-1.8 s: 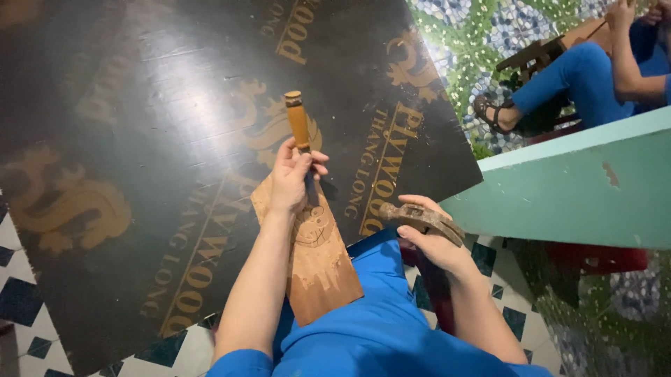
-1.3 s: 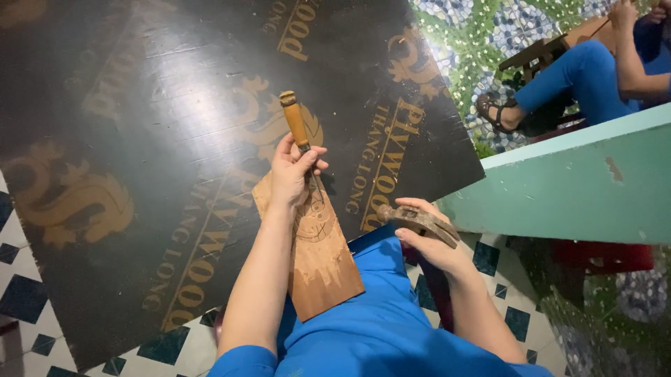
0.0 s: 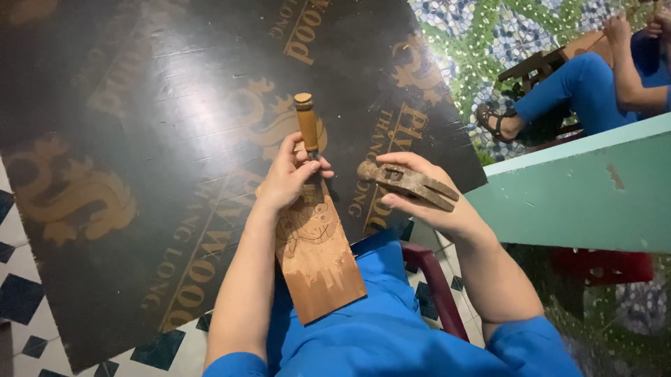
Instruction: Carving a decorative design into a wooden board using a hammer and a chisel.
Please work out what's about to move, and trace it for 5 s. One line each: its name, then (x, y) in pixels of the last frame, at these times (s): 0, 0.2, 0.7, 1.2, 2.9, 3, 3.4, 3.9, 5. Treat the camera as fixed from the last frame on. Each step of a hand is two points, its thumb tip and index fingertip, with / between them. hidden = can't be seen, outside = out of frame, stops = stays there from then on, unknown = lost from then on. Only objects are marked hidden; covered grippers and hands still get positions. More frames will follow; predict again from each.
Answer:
wooden-handled chisel: (311, 148) (313, 156) (308, 163) (277, 160) hidden hidden hidden (339, 182) (320, 183)
claw hammer: (409, 186) (407, 184) (413, 184) (411, 184) (361, 161) (351, 159) (356, 148) (458, 184) (395, 141)
left hand: (317, 163)/(312, 134) (317, 170)/(315, 143) (314, 175)/(306, 153) (295, 172)/(278, 152) (306, 199)/(305, 177) (320, 195)/(320, 170) (327, 194)/(334, 167) (332, 195)/(344, 177) (327, 190)/(321, 188)
right hand: (384, 196)/(382, 156) (378, 193)/(375, 153) (383, 196)/(378, 152) (380, 192)/(372, 150) (301, 149)/(333, 147) (294, 182)/(313, 169) (292, 177)/(317, 154) (399, 204)/(399, 169) (323, 171)/(343, 137)

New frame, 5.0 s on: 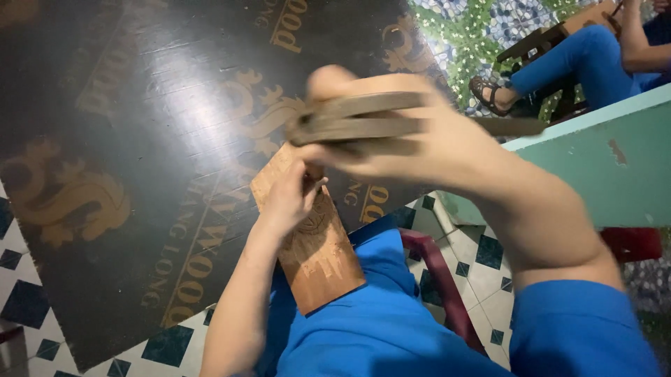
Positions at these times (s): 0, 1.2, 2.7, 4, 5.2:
wooden-handled chisel: (313, 174) (338, 165) (300, 187) (284, 191) (290, 197)
claw hammer: (377, 124) (448, 121) (372, 133) (406, 153) (370, 154)
left hand: (321, 181)/(315, 180) (332, 174)/(338, 170) (311, 186)/(302, 175) (301, 189)/(299, 184) (303, 192)/(303, 189)
right hand: (305, 158)/(324, 123) (384, 143)/(398, 107) (295, 166)/(316, 145) (343, 185)/(367, 160) (302, 199)/(330, 164)

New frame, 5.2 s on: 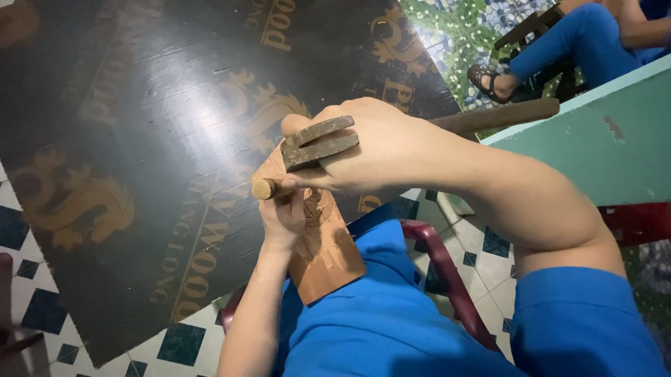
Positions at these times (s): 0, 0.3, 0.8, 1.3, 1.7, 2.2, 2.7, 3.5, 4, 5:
wooden-handled chisel: (283, 191) (276, 193) (272, 193) (296, 179) (317, 168) (343, 153) (333, 161) (329, 164) (314, 161) (302, 156)
claw hammer: (348, 139) (339, 143) (337, 144) (291, 152) (322, 126) (456, 145) (449, 154) (442, 156) (380, 81) (439, 139)
left hand: (295, 185)/(296, 183) (289, 188)/(291, 195) (288, 190)/(291, 192) (300, 188)/(298, 186) (302, 185)/(302, 175) (335, 165)/(345, 159) (331, 176)/(339, 158) (324, 182)/(331, 164) (317, 171)/(318, 160) (308, 167)/(304, 152)
right hand: (284, 186)/(311, 152) (273, 188)/(302, 156) (278, 190)/(303, 155) (241, 180)/(257, 162) (270, 155)/(307, 148) (399, 160)/(404, 138) (411, 162)/(411, 136) (398, 160)/(404, 139) (322, 114)/(334, 104) (376, 156)/(396, 152)

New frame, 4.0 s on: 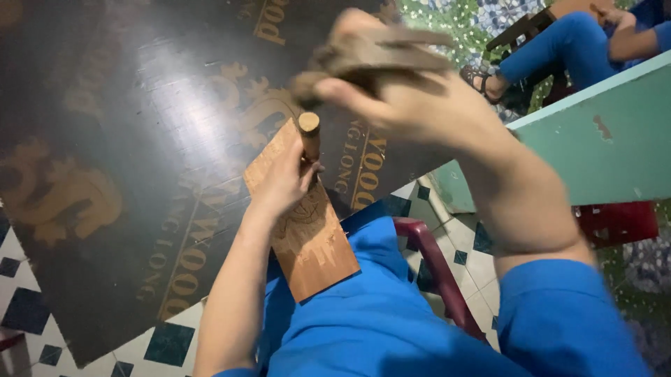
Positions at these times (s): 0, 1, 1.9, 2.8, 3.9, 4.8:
wooden-handled chisel: (311, 154) (299, 149) (301, 154) (340, 169) (335, 161) (324, 152)
claw hammer: (383, 68) (439, 131) (418, 116) (447, 145) (439, 178) (431, 163)
left hand: (315, 165)/(316, 153) (305, 160)/(301, 145) (310, 162)/(306, 151) (341, 184)/(338, 174) (330, 184)/(336, 166) (324, 167)/(326, 157)
right hand: (324, 101)/(335, 93) (376, 148)/(395, 145) (356, 132)/(375, 131) (409, 160)/(403, 141) (414, 183)/(407, 169) (396, 175)/(393, 149)

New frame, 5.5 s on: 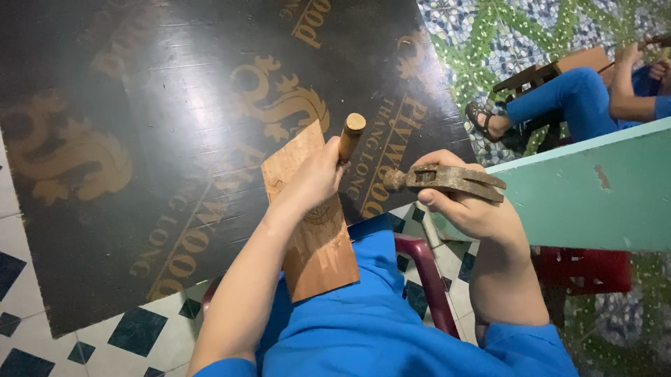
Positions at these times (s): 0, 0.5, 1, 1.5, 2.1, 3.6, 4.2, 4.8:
wooden-handled chisel: (344, 153) (334, 158) (336, 162) (353, 171) (353, 166) (355, 164) stops
claw hammer: (449, 182) (434, 109) (416, 90) (458, 135) (461, 149) (501, 131) (481, 166) (467, 162)
left hand: (343, 166)/(344, 160) (339, 167)/(336, 161) (341, 169)/(343, 155) (350, 177)/(356, 177) (355, 176)/(351, 174) stops
right hand: (414, 187)/(412, 165) (383, 121)/(384, 101) (336, 117)/(352, 108) (405, 149)/(416, 139) (410, 163)/(420, 148) (455, 146)/(456, 135) (446, 176)/(443, 164) (433, 169)/(432, 157)

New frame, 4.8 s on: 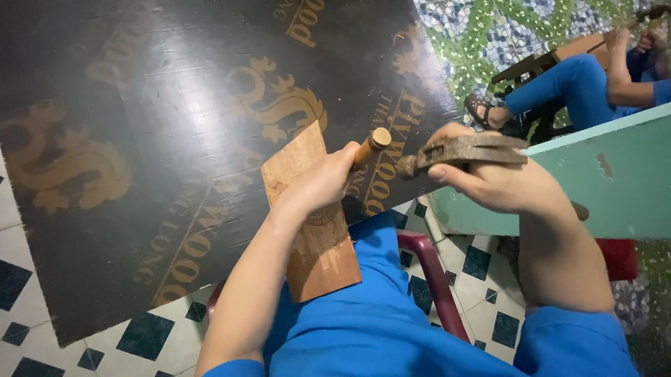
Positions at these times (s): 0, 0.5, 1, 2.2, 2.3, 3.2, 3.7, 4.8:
wooden-handled chisel: (358, 161) (350, 165) (354, 163) (361, 164) (359, 162) (351, 176) (351, 168) (354, 167)
claw hammer: (467, 157) (464, 121) (462, 121) (483, 102) (498, 82) (456, 197) (453, 184) (469, 170)
left hand: (350, 176)/(355, 170) (351, 175)/(352, 170) (352, 176)/(355, 171) (345, 178)/(356, 173) (343, 177)/(354, 170) (354, 192)/(357, 183) (345, 186)/(356, 174) (347, 185)/(354, 180)
right hand: (433, 165)/(431, 154) (419, 141)/(417, 114) (417, 141)/(415, 117) (433, 119)/(439, 107) (444, 108)/(449, 105) (434, 199)/(427, 192) (425, 192)/(421, 177) (438, 180)/(430, 155)

